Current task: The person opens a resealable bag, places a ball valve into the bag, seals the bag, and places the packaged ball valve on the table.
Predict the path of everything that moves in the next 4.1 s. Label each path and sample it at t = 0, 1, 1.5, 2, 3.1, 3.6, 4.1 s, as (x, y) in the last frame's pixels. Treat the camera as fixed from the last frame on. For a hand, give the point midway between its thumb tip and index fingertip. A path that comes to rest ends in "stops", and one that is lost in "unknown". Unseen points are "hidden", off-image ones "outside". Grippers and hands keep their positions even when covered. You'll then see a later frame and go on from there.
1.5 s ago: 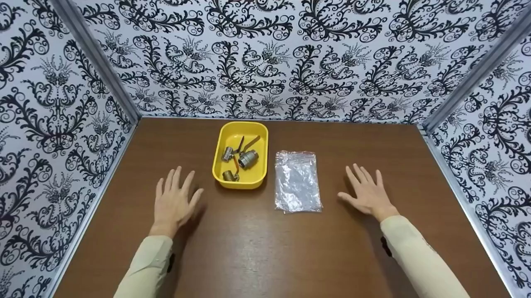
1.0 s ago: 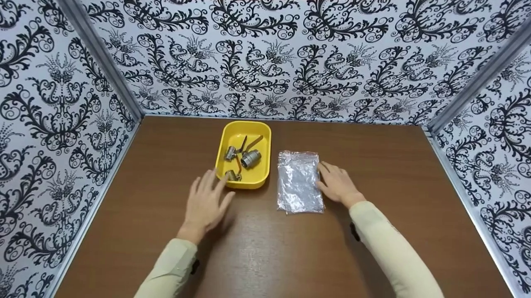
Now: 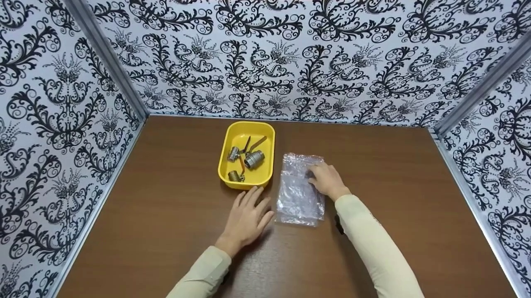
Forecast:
clear resealable plastic bag: (300, 190) (296, 198) (279, 202) (279, 206) (277, 207) stops
left hand: (273, 207) (287, 209) (300, 211) (300, 212) (297, 211) (299, 214) (297, 207)
right hand: (309, 178) (313, 199) (307, 206) (306, 206) (299, 211) stops

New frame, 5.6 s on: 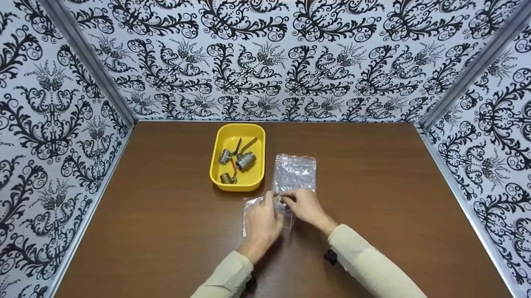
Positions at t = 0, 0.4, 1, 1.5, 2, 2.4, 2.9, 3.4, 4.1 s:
clear resealable plastic bag: (266, 215) (257, 212) (246, 212) (244, 213) (242, 210) stops
brass ball valve with red handle: (228, 178) (228, 178) (228, 178) (228, 178) (228, 178) (247, 173) (246, 172) (245, 173) (241, 167)
yellow plastic tray: (238, 156) (238, 156) (238, 156) (243, 156) (257, 156) stops
stack of clear resealable bags: (295, 185) (295, 185) (295, 185) (295, 185) (302, 186) (307, 185) stops
left hand: (277, 206) (261, 203) (248, 204) stops
right hand: (282, 200) (271, 200) (244, 179) (251, 184) (265, 180) (256, 186) (259, 187) (256, 179) (253, 171)

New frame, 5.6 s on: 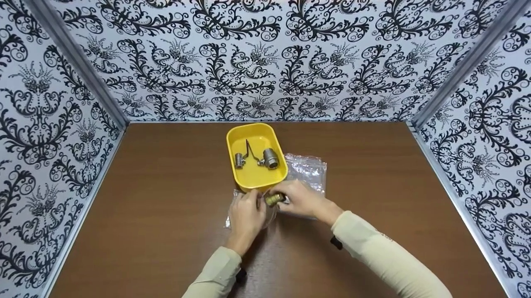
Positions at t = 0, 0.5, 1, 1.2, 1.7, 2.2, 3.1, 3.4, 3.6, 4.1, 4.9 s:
clear resealable plastic bag: (251, 210) (247, 213) (250, 218) (249, 219) (249, 218) (250, 215) (252, 205) (268, 223) (275, 222) (275, 213) (270, 211)
brass ball valve with red handle: (275, 199) (277, 205) (272, 204) (272, 205) (272, 208) hidden hidden (266, 228) (272, 229) (272, 223) (264, 222)
left hand: (262, 200) (264, 201) (266, 204) (266, 204) (268, 202) (261, 199) (250, 188) (249, 183) (262, 190) (262, 205) (271, 204)
right hand: (275, 202) (269, 210) (271, 202) (270, 204) (269, 208) (266, 208) (261, 206) (267, 207) (273, 211) (285, 207) (274, 202)

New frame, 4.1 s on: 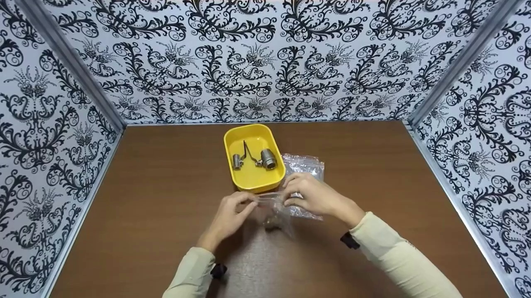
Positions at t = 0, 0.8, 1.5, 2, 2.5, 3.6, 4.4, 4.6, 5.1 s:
brass ball valve with red handle: (270, 223) (262, 222) (259, 220) stops
right hand: (283, 207) (272, 202) (270, 197) (266, 199) stops

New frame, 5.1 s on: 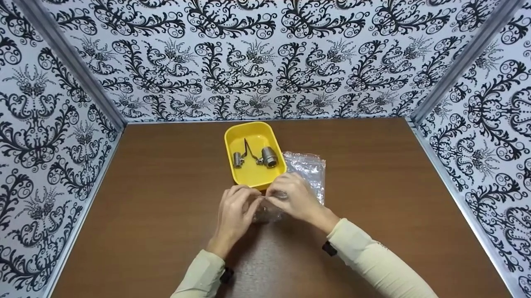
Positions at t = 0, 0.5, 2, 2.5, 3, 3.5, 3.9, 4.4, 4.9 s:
left hand: (263, 198) (262, 198) (264, 194) (264, 195) (272, 195) (274, 195) (272, 194) (268, 194) (264, 195)
right hand: (268, 199) (271, 198) (275, 196) (279, 193) (277, 194) stops

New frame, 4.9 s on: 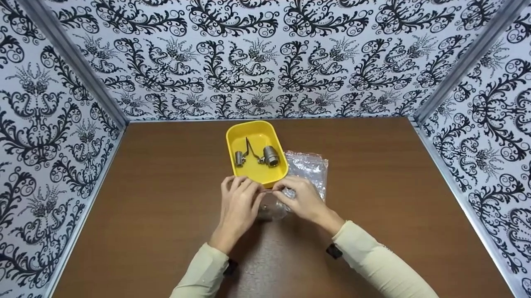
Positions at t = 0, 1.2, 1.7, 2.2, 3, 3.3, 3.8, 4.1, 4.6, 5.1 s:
left hand: (266, 194) (268, 196) (268, 195) (265, 197) (259, 196) (257, 196) (252, 196) (249, 197) (259, 198) (262, 198)

